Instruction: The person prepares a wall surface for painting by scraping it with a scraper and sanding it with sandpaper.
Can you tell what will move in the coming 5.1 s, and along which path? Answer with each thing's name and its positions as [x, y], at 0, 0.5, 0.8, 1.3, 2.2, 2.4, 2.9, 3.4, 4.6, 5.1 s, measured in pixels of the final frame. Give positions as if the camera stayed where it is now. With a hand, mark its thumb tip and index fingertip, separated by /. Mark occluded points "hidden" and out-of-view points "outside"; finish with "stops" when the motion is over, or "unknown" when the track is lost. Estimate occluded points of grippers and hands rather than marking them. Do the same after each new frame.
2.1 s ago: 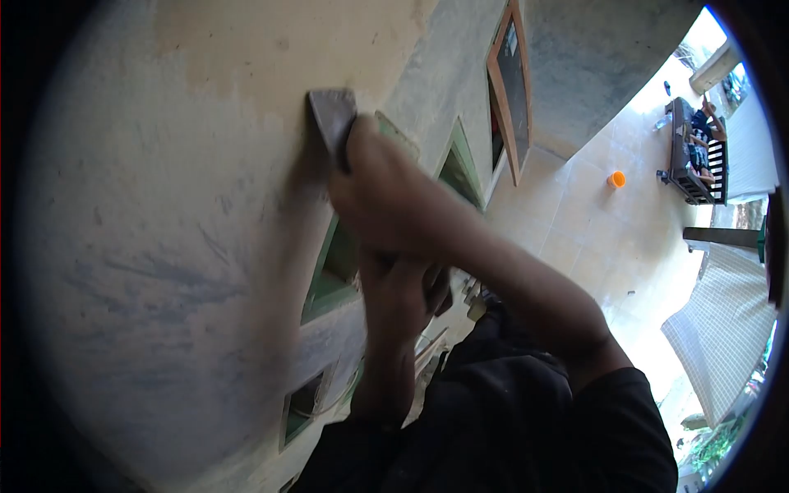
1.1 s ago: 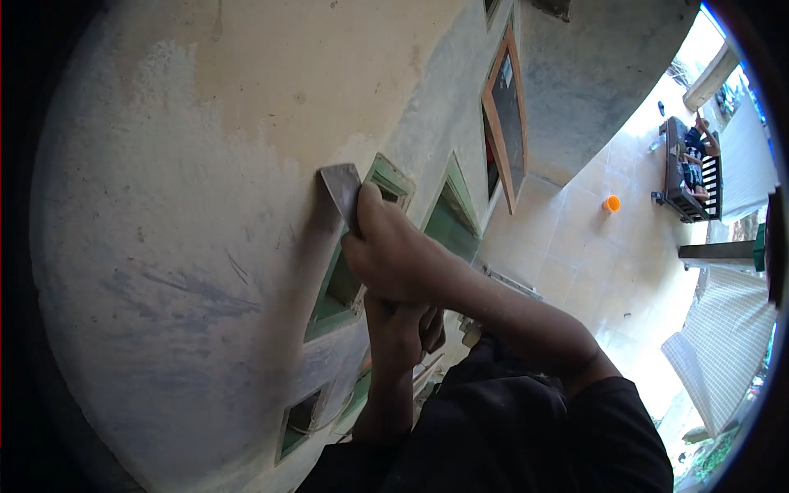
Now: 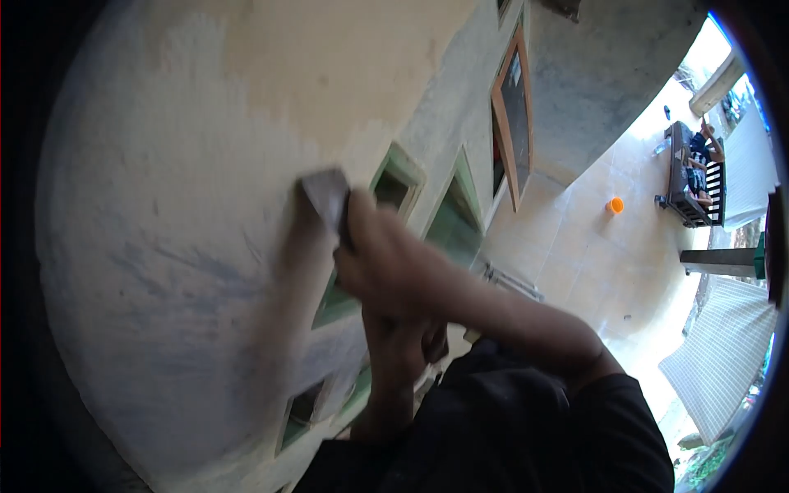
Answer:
metal paint scraper: [337, 218] [352, 157] [350, 165] [353, 165] [321, 231] [334, 214] [334, 225] [352, 231] [323, 235] [311, 234]
left hand: [436, 273]/[435, 287] [434, 246]/[434, 258] [434, 255]/[431, 253] [420, 254]/[418, 264] [416, 326]/[411, 342] [425, 318]/[420, 325] [434, 324]/[425, 333] [446, 336]/[438, 355] [430, 329]/[435, 319] [414, 322]/[412, 314]
right hand: [347, 235]/[362, 222] [354, 202]/[373, 186] [352, 192]/[373, 179] [355, 187]/[370, 177] [329, 251]/[349, 235] [349, 258]/[364, 243] [341, 250]/[363, 228] [363, 269]/[383, 249] [351, 276]/[362, 267] [329, 271]/[344, 273]

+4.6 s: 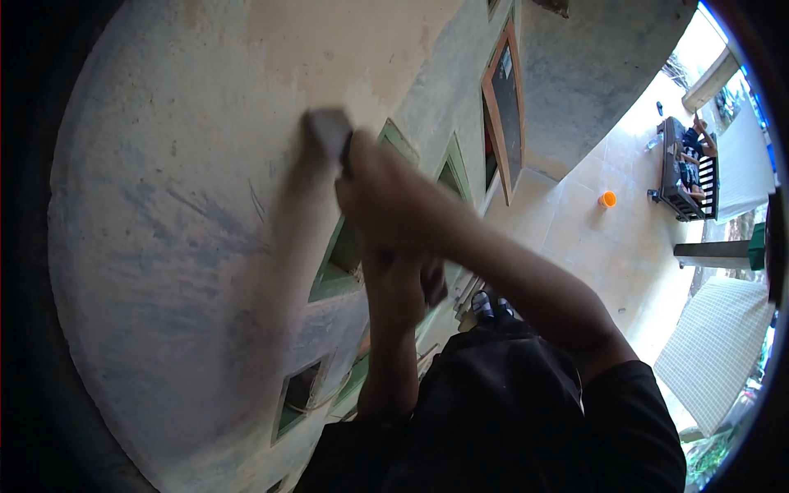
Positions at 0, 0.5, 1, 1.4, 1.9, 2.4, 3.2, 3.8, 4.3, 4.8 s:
metal paint scraper: [339, 150] [329, 149] [318, 199] [320, 159] [310, 192] [343, 123] [337, 209] [342, 177] [339, 191] [352, 168]
left hand: [433, 228]/[436, 228] [417, 226]/[415, 224] [425, 239]/[422, 259] [412, 240]/[414, 257] [414, 262]/[414, 281] [419, 226]/[413, 247] [407, 273]/[416, 278] [405, 230]/[395, 213] [421, 209]/[426, 197] [411, 221]/[417, 223]
right hand: [359, 197]/[369, 188] [341, 186]/[353, 189] [334, 220]/[348, 217] [337, 196]/[352, 196] [333, 229]/[353, 226] [347, 161]/[363, 155] [343, 236]/[363, 216] [355, 227]/[369, 225] [365, 225]/[371, 216] [370, 196]/[381, 189]

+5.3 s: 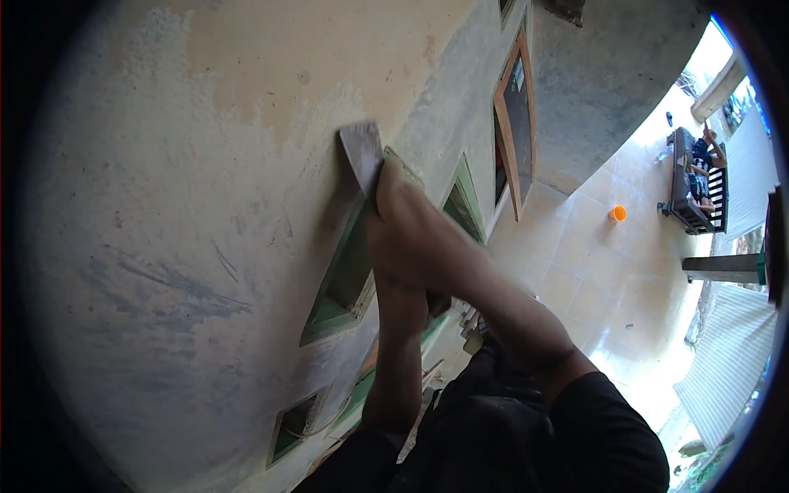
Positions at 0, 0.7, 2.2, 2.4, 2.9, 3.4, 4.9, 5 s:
metal paint scraper: [369, 179] [366, 185] [398, 334] [363, 330] [333, 253] [336, 232] [332, 174] [318, 218]
left hand: [426, 231]/[430, 236] [419, 245]/[424, 251] [420, 393]/[415, 382] [411, 390]/[399, 379] [408, 319]/[401, 302] [435, 321]/[432, 312] [441, 292]/[443, 301] [427, 296]/[433, 300]
right hand: [376, 224]/[386, 209] [380, 221]/[390, 212] [546, 324]/[551, 328] [511, 299]/[514, 301] [311, 305]/[334, 262] [350, 264]/[356, 237] [353, 231]/[369, 244] [355, 236]/[373, 251]

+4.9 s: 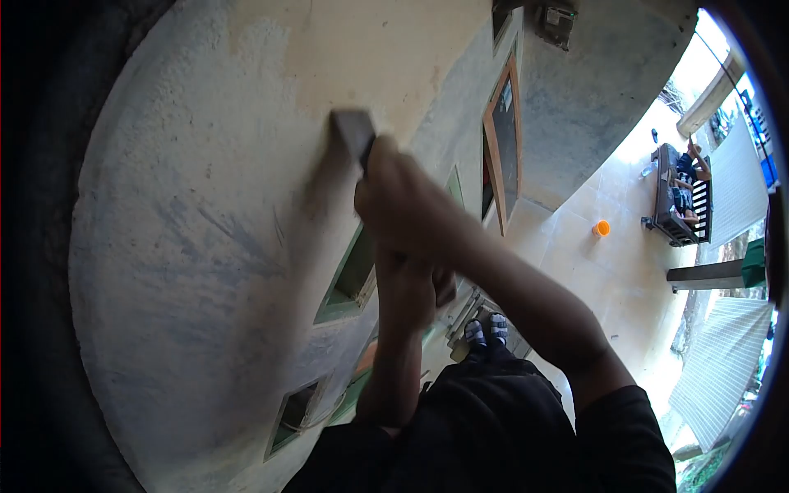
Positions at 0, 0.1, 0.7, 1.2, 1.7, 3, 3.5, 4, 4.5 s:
metal paint scraper: [360, 150] [347, 181] [333, 178] [344, 182] [363, 131] [326, 192] [329, 151] [313, 203] [336, 145]
left hand: [437, 233]/[438, 246] [427, 236]/[430, 245] [429, 235]/[431, 255] [444, 242]/[438, 261] [441, 228]/[437, 251] [418, 280]/[416, 280] [420, 252]/[420, 267] [426, 249]/[425, 275] [437, 262]/[435, 276]
right hand: [369, 198]/[382, 207] [370, 201]/[384, 212] [358, 197]/[366, 204] [364, 201]/[375, 194] [367, 185]/[379, 184] [350, 242]/[359, 243] [362, 212]/[365, 214] [338, 215]/[354, 220] [350, 210]/[361, 210]

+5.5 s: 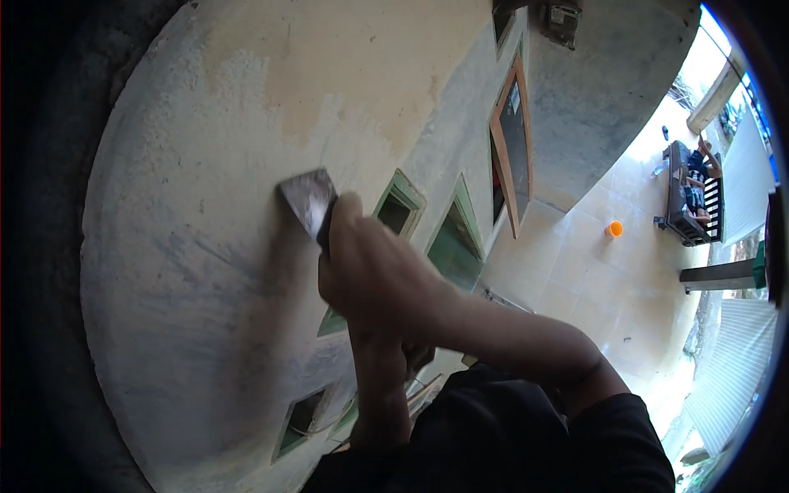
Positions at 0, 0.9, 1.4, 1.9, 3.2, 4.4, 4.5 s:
metal paint scraper: [318, 221] [301, 197] [289, 135] [304, 203] [422, 294] [272, 349] [305, 308]
left hand: [402, 260]/[407, 258] [408, 256]/[415, 267] [399, 250]/[406, 270] [412, 275]/[409, 300] [443, 349]/[438, 340] [321, 400]/[306, 388] [351, 377]/[338, 367]
right hand: [338, 236]/[353, 235] [344, 225]/[359, 235] [329, 206]/[347, 212] [324, 228]/[343, 232] [418, 333]/[425, 326] [514, 326]/[514, 330] [475, 310]/[476, 314]

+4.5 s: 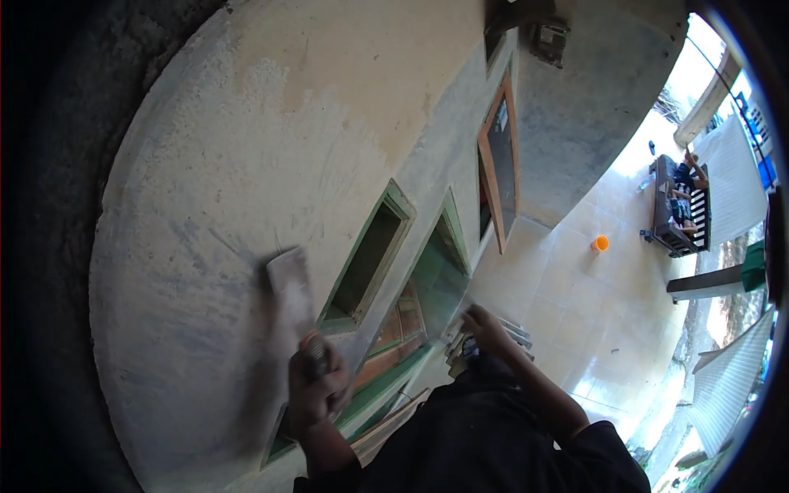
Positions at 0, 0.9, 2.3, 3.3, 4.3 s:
metal paint scraper: [297, 304] [332, 193] [300, 171] [316, 124] [294, 192]
left hand: [342, 376]/[328, 365] [412, 273]/[410, 282] [405, 279]/[407, 296] [404, 243]/[397, 267] [398, 278]/[395, 306]
right hand: [464, 317]/[465, 321] [340, 209]/[355, 204] [315, 200]/[334, 198] [316, 173]/[331, 165] [308, 216]/[324, 204]

